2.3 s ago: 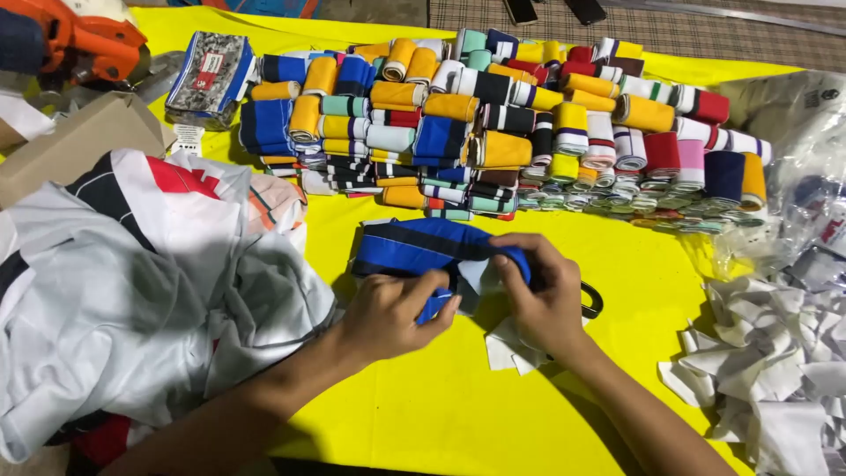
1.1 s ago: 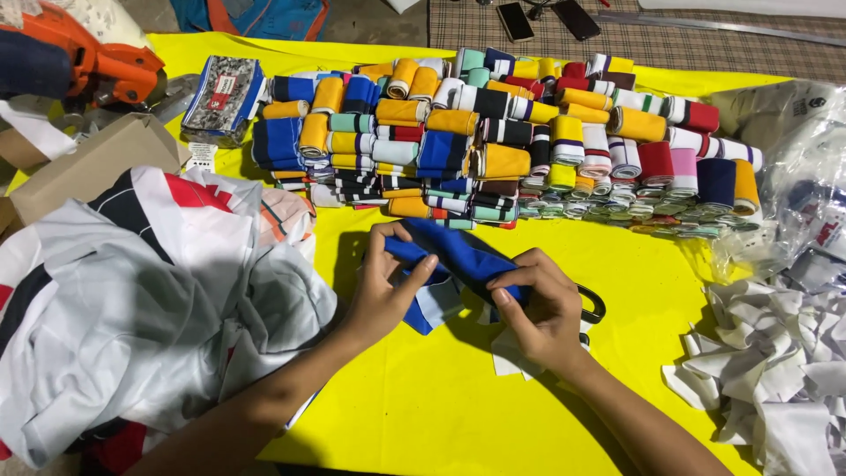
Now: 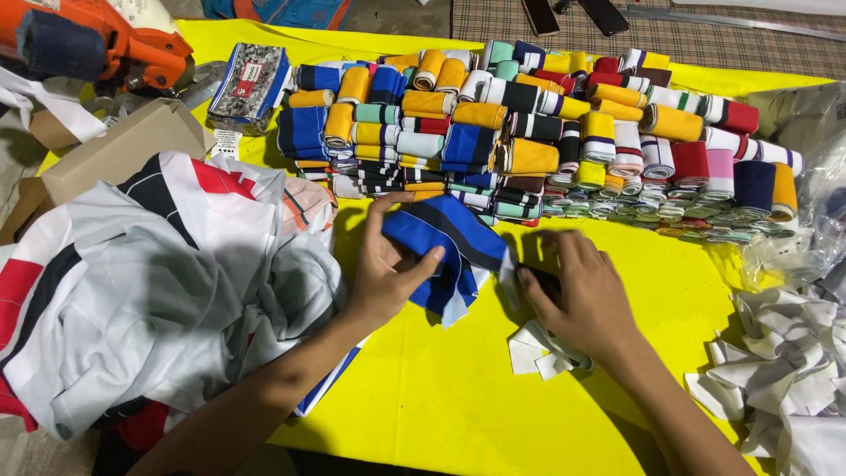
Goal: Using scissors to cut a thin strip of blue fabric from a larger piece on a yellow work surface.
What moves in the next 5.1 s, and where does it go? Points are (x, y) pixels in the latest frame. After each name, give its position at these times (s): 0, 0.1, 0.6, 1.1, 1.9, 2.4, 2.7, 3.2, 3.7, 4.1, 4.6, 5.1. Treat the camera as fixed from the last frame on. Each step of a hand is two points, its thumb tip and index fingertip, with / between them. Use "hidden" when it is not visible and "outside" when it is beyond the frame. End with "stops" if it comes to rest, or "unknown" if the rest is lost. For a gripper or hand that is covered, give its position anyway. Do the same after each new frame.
blue fabric with black stripes: (446, 251) (440, 248) (427, 245) (452, 260) (460, 262) (456, 252) (458, 254) (456, 251) (462, 245) stops
large black-handled scissors: (529, 279) (525, 275) (532, 263) (490, 269) (496, 274) (539, 272) (537, 274) (530, 285) (536, 274) (543, 282) (539, 294) (531, 290)
white fabric scrap: (542, 353) (542, 353) (542, 353) (542, 353) (535, 356) (610, 348) (600, 339) (608, 352) (604, 335) (615, 340) (602, 334) (595, 337)
left hand: (440, 255)/(406, 198) (427, 249)/(392, 194) (407, 247)/(387, 204) (456, 266)/(469, 238) (450, 266)/(461, 237) (434, 234)/(422, 198) (453, 246)/(438, 195) (445, 235)/(437, 195) (455, 222)/(444, 214) (452, 232)/(437, 190) (465, 247)/(454, 193) (468, 254)/(456, 191)
right hand: (520, 279)/(542, 248) (520, 293)/(537, 263) (564, 295)/(581, 280) (495, 283)/(502, 267) (539, 343)/(533, 314) (585, 338)/(571, 318) (589, 321)/(581, 307) (557, 352)/(558, 349) (580, 363)/(567, 347) (585, 362)/(578, 361) (577, 363)/(576, 363) (598, 359)/(567, 355)

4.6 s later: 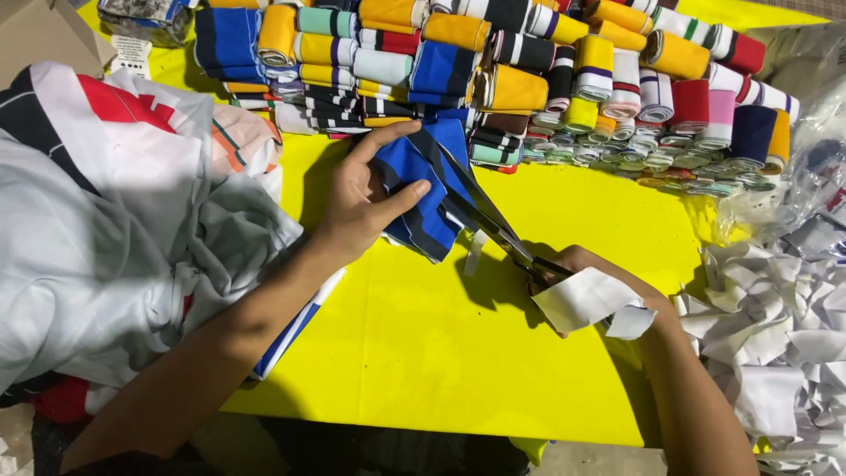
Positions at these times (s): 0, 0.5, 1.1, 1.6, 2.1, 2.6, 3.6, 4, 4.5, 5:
large black-handled scissors: (510, 245) (502, 239) (492, 239) (487, 236) (487, 236) (488, 236) (490, 233) (481, 234) stops
white fabric scrap: (591, 301) (583, 300) (562, 309) (550, 306) (557, 308) (552, 307) (547, 304) (538, 304) (539, 304) (545, 302)
left hand: (432, 192)/(420, 126) (436, 200)/(423, 124) (439, 211)/(419, 121) (444, 216)/(414, 108) (443, 220)/(411, 108) (443, 220)/(409, 104) (419, 176)/(381, 101) (434, 198)/(397, 105) (435, 207)/(404, 107) (438, 211)/(399, 100)
right hand: (547, 319)/(546, 317) (568, 312)/(536, 307) (536, 329)/(528, 307) (533, 324)/(517, 308) (539, 317)/(524, 310) (538, 322)/(526, 315) (534, 331)/(523, 313) (523, 328)/(518, 312) (523, 324)/(514, 309) (530, 324)/(519, 313)

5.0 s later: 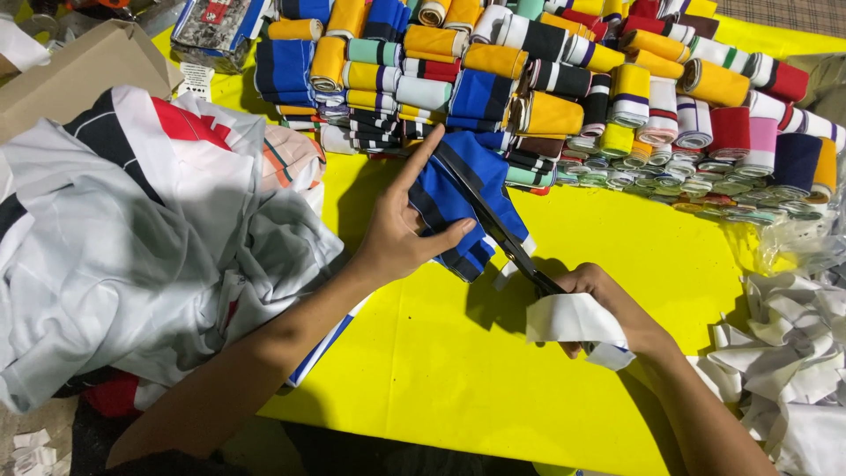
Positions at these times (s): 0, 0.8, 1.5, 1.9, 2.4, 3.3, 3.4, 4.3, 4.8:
left hand: (473, 230)/(440, 125) (474, 231)/(436, 122) (453, 194)/(427, 125) (471, 223)/(443, 130) (471, 218)/(438, 123) (476, 230)/(437, 125) (476, 230)/(437, 125) (479, 230)/(435, 124) (457, 198)/(423, 127)

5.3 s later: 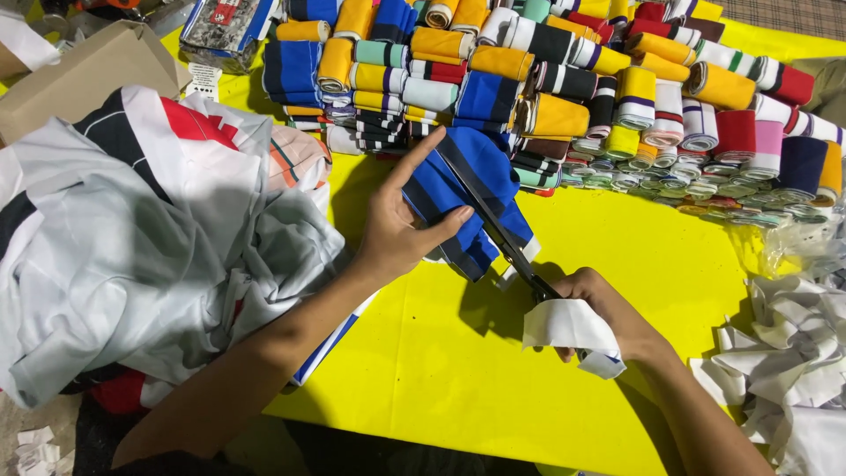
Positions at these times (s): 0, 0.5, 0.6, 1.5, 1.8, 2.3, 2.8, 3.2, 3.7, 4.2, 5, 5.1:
left hand: (472, 217)/(441, 127) (474, 219)/(439, 128) (472, 219)/(438, 128) (477, 230)/(441, 131) (476, 229)/(440, 130) (453, 193)/(420, 123) (479, 229)/(444, 130) (482, 231)/(443, 129) (482, 233)/(439, 126) (484, 242)/(436, 127) (458, 195)/(422, 119) (463, 208)/(429, 123)

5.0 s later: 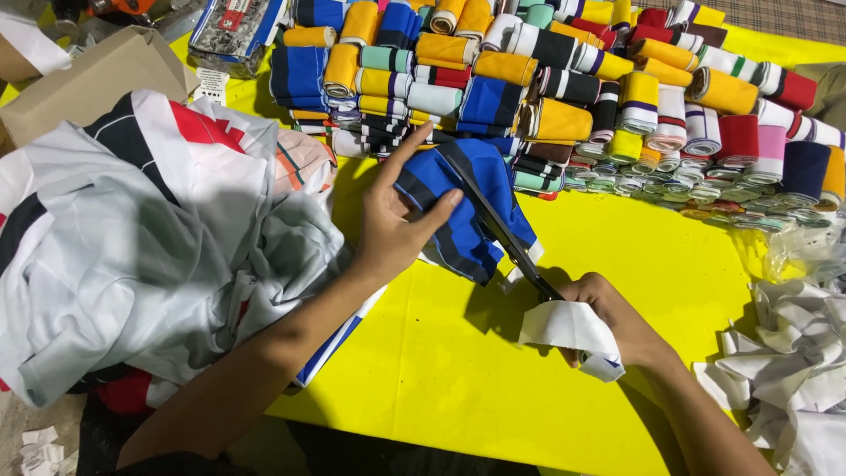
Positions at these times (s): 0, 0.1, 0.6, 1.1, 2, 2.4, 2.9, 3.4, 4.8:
left hand: (462, 199)/(427, 124) (467, 212)/(434, 128) (475, 230)/(451, 138) (472, 229)/(451, 135) (477, 233)/(450, 129) (457, 197)/(428, 127) (474, 230)/(446, 133) (475, 231)/(445, 128) (456, 197)/(433, 129)

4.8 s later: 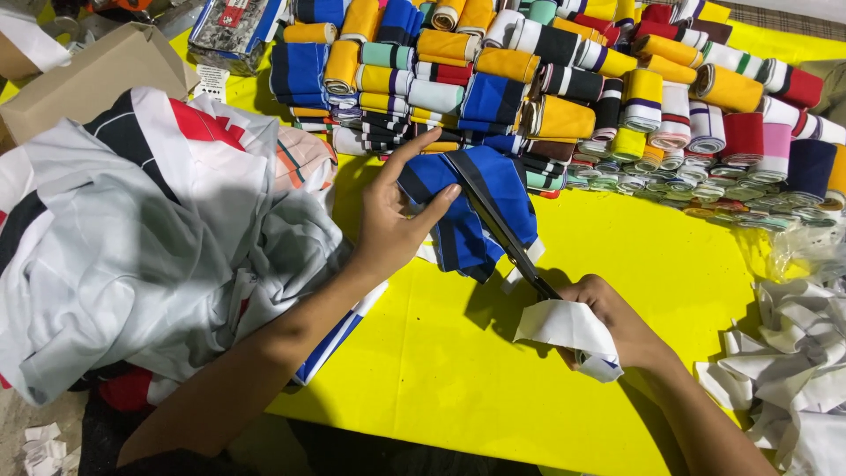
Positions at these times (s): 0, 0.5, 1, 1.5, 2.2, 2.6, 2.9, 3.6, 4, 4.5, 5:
left hand: (457, 195)/(434, 127) (475, 229)/(450, 126) (480, 232)/(444, 120) (482, 236)/(445, 126) (482, 245)/(444, 125) (481, 243)/(441, 123) (448, 188)/(426, 117) (476, 231)/(446, 126) (480, 234)/(449, 125) (478, 239)/(441, 121) (448, 185)/(420, 116)
right hand: (559, 362)/(551, 340) (558, 361)/(556, 346) (553, 363)/(555, 345) (554, 363)/(548, 343) (554, 359)/(555, 348) (547, 359)/(547, 342) (548, 363)/(545, 343) (550, 367)/(546, 349) (549, 368)/(546, 350) (551, 359)/(549, 343) (556, 358)/(555, 322)

